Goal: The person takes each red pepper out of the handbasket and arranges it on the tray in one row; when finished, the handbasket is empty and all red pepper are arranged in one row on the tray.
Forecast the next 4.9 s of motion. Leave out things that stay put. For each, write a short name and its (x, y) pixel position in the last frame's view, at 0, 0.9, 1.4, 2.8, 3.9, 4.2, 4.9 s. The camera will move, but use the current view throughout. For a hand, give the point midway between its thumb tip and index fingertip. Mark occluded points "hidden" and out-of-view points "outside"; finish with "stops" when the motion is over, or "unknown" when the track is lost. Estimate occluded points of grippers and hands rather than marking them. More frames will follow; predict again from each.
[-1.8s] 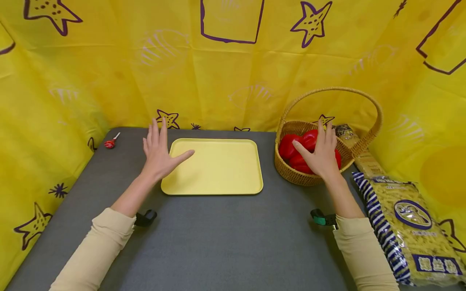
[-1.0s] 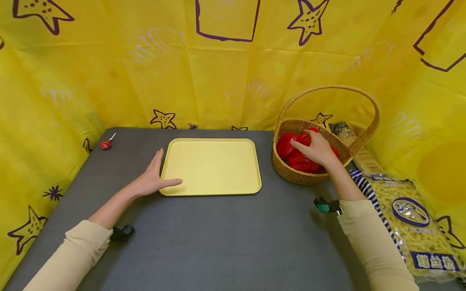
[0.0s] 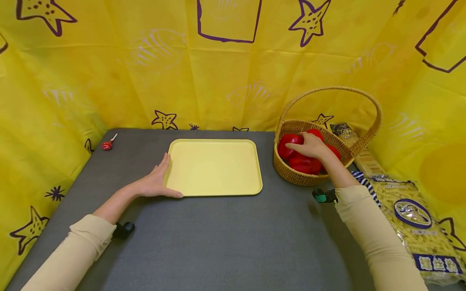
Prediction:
red bell pepper: (291, 145) (290, 146) (291, 144) (288, 141) (232, 152) (220, 154) (197, 154)
right hand: (292, 139) (292, 142) (293, 140) (292, 136) (232, 150) (220, 153) (195, 153)

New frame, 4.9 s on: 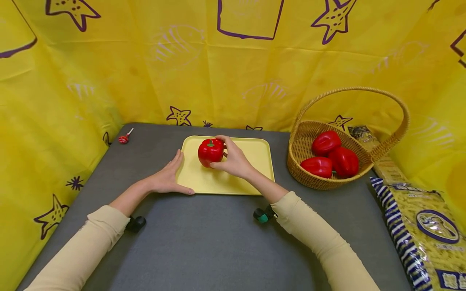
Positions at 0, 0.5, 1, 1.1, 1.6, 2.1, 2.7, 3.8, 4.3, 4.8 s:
red bell pepper: (211, 152) (200, 152) (193, 152) (192, 152) (191, 153) stops
right hand: (209, 151) (199, 150) (192, 151) (191, 151) (191, 151) (190, 150) (190, 152) (197, 152) (218, 150) (247, 148)

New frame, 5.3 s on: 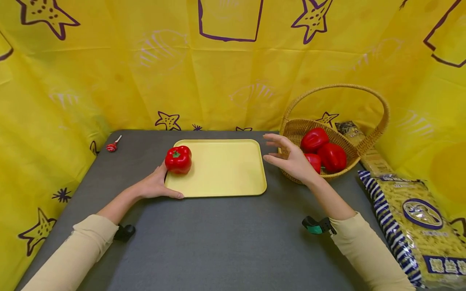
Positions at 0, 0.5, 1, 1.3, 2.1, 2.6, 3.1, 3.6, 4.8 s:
red bell pepper: (332, 158) (332, 158) (332, 158) (332, 158) (333, 158) (332, 158) (332, 157) (332, 153) (300, 137)
right hand: (263, 146) (298, 134) (323, 136) (329, 142) (328, 149) (326, 151) (328, 154) (329, 146) (298, 130)

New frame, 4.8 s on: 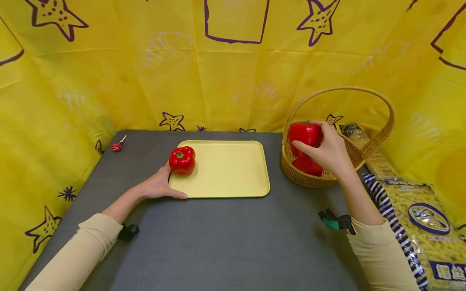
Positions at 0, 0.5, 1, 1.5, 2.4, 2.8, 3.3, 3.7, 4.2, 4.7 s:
red bell pepper: (304, 139) (282, 140) (264, 144) (247, 149) (222, 157) (216, 158) (210, 159) stops
right hand: (303, 132) (280, 134) (261, 139) (244, 143) (217, 154) (211, 156) (207, 157) stops

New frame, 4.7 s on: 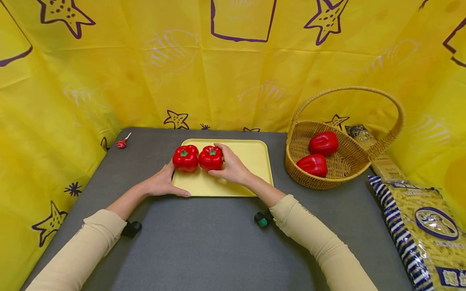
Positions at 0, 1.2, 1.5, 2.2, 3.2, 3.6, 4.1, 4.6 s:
right hand: (208, 157) (224, 155) (233, 156) (263, 158) (313, 155) (317, 161) (315, 164) (314, 164)

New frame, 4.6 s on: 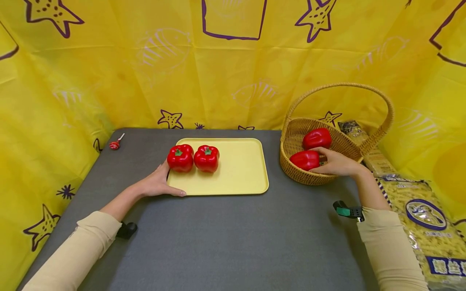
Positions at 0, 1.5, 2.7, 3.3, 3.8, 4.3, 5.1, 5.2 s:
red bell pepper: (305, 161) (300, 143) (257, 152) (243, 156) (238, 157) (234, 159) stops
right hand: (309, 161) (307, 142) (260, 148) (240, 152) (232, 156) (228, 158) stops

